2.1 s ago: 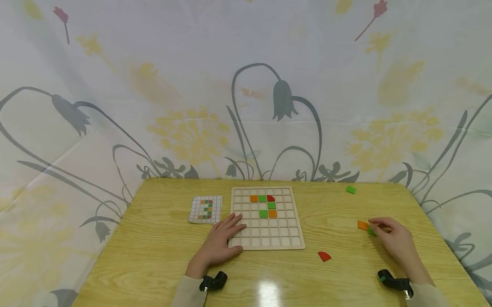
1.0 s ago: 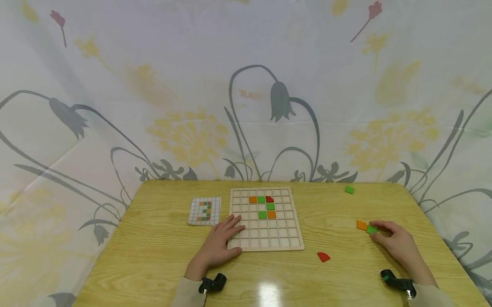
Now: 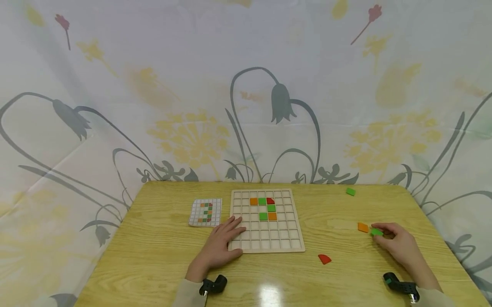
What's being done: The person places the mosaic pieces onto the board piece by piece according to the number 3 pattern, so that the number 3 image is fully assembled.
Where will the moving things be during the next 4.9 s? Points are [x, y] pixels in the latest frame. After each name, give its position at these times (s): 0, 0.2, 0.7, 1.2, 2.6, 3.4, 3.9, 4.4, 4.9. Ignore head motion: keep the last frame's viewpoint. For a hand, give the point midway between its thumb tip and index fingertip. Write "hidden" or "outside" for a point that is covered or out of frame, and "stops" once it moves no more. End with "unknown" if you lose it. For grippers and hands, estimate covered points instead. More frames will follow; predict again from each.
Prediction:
green square mosaic tile: [377, 232] [377, 231] [367, 228] [344, 224] [287, 225] [276, 227] stops
right hand: [373, 230] [372, 229] [362, 226] [340, 222] [286, 225] [275, 227] stops

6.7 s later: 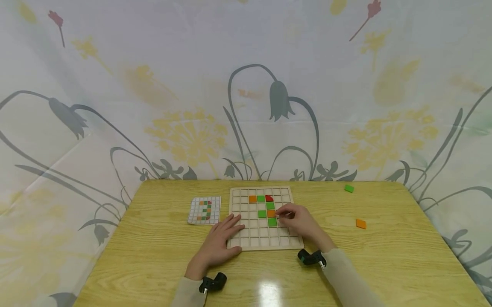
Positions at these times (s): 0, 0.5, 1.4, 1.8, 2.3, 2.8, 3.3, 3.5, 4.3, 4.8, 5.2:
red quarter-circle mosaic tile: hidden hidden [323, 255] [322, 255] [320, 251] [320, 247] [320, 246] [319, 246] [321, 244] [324, 238] [324, 234]
right hand: [279, 217] [297, 215] [320, 240] [320, 246] [319, 247] [319, 245] [318, 245] [317, 245] [316, 242] [319, 238] [319, 234]

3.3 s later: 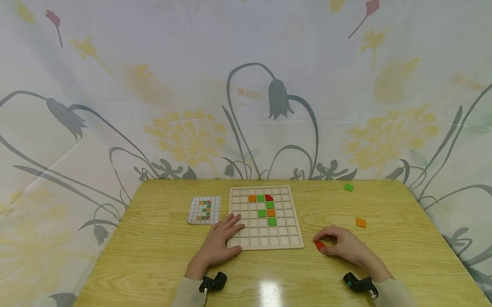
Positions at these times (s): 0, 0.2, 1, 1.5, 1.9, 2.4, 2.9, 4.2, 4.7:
red quarter-circle mosaic tile: [320, 245] [319, 245] [321, 243] [324, 237] [324, 234] [312, 230] [297, 225] [273, 231] [273, 231]
right hand: [318, 244] [317, 244] [316, 241] [319, 237] [319, 233] [309, 231] [295, 225] [277, 227] [273, 231]

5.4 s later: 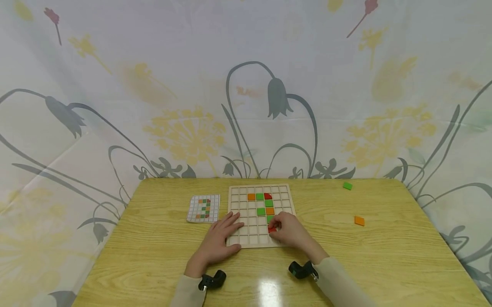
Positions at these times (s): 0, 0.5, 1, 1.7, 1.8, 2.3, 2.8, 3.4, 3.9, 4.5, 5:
right hand: [272, 231] [270, 230] [271, 229] [273, 226] [273, 227] [275, 228] [274, 228] [274, 227] [278, 226] [299, 221] [330, 208]

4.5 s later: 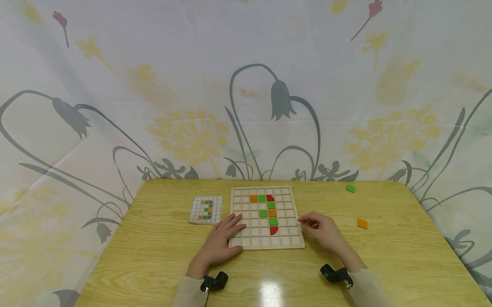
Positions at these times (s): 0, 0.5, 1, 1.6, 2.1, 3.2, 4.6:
green square mosaic tile: [351, 188] [351, 188] [351, 188] [350, 190] [349, 196] [351, 200] [339, 199]
right hand: [301, 223] [333, 210] [351, 194] [349, 189] [350, 192] [349, 196] [338, 196]

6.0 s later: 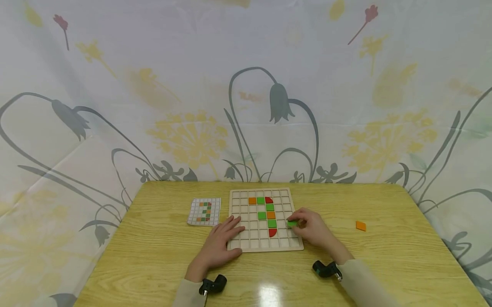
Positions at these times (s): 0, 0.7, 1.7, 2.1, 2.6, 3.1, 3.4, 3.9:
green square mosaic tile: [291, 224] [272, 230] [265, 233] stops
right hand: [292, 224] [273, 231] [267, 233] stops

